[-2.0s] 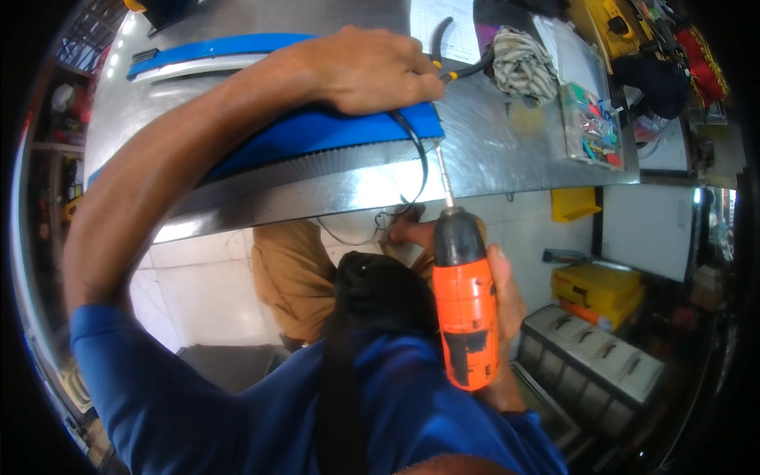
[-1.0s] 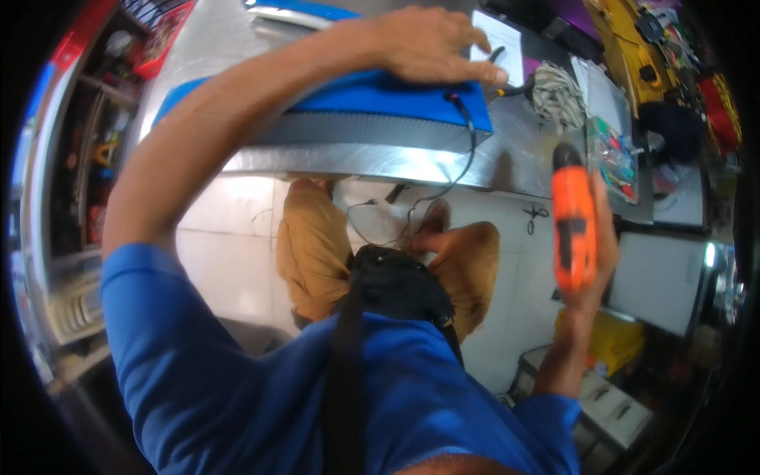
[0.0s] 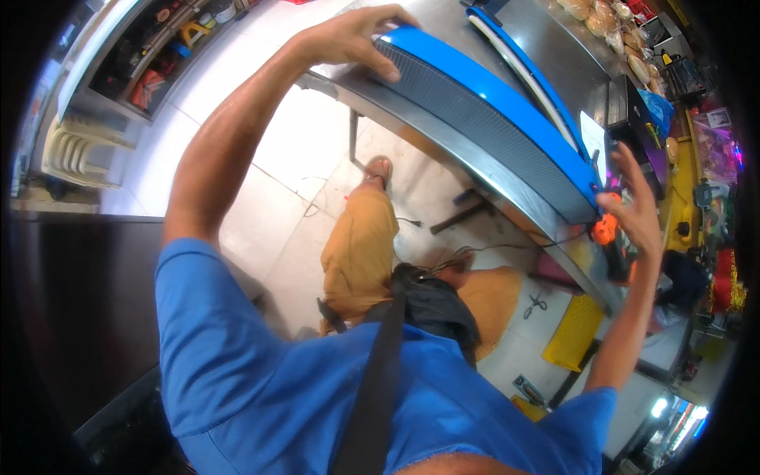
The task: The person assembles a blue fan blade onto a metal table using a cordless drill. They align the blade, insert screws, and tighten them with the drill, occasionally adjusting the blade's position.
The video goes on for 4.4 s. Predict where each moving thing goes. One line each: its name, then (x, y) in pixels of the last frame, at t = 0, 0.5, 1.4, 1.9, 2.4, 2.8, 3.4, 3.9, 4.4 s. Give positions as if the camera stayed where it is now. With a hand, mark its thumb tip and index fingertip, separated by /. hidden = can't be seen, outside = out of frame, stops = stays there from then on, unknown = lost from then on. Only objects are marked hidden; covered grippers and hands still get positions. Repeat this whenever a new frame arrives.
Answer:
blue heat sealer with dial: (511, 125) (517, 133) (520, 123) (512, 129) (498, 109) (632, 49) (696, 206) (698, 191) (671, 187)
left hand: (388, 84)/(410, 29) (412, 131)/(411, 57) (410, 133)/(411, 62) (401, 141)/(401, 66) (416, 154)/(389, 28) unknown
right hand: (600, 196)/(620, 146) (456, 138)/(480, 72) (471, 136)/(484, 70) (444, 146)/(461, 81) (472, 153)/(471, 53) (555, 132)/(628, 29) unknown

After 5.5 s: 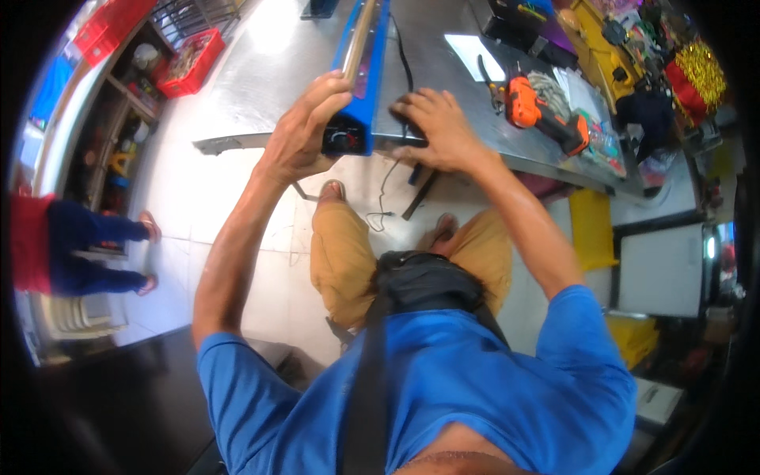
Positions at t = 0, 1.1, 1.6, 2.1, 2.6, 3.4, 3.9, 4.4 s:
blue heat sealer with dial: (360, 65) (377, 43) (366, 60) (374, 66) (345, 63) (329, 75) (349, 99) (384, 109)
left hand: (346, 141)/(352, 96) (370, 13)/outside (385, 40)/(364, 9) (386, 43)/(354, 9) (378, 53)/(351, 20) (390, 37)/(354, 11) (305, 108)/(287, 139) (340, 120)/(334, 144)
right hand: (399, 153)/(401, 101) (304, 79)/(312, 72) (294, 88)/(299, 69) (319, 117)/(320, 79) (465, 208)/(461, 179) (417, 228)/(418, 220) (416, 231)/(416, 217) (413, 222)/(412, 215)

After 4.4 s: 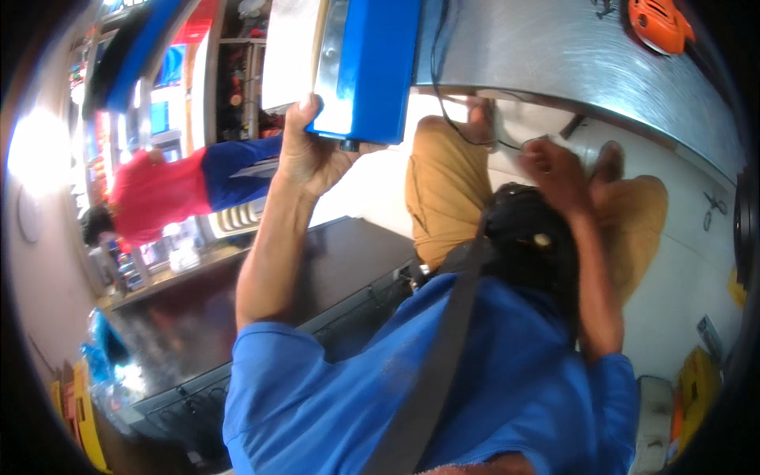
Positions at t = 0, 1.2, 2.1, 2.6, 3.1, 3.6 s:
blue heat sealer with dial: (374, 42) outside (340, 13) outside outside outside
left hand: (306, 93)/(369, 84) (388, 50)/(447, 68) (457, 116)/(417, 79) (434, 67)/(384, 22) (603, 278)/(618, 205) unknown
right hand: (520, 160)/(527, 148) (460, 105)/(372, 67) (540, 117)/(498, 25) unknown

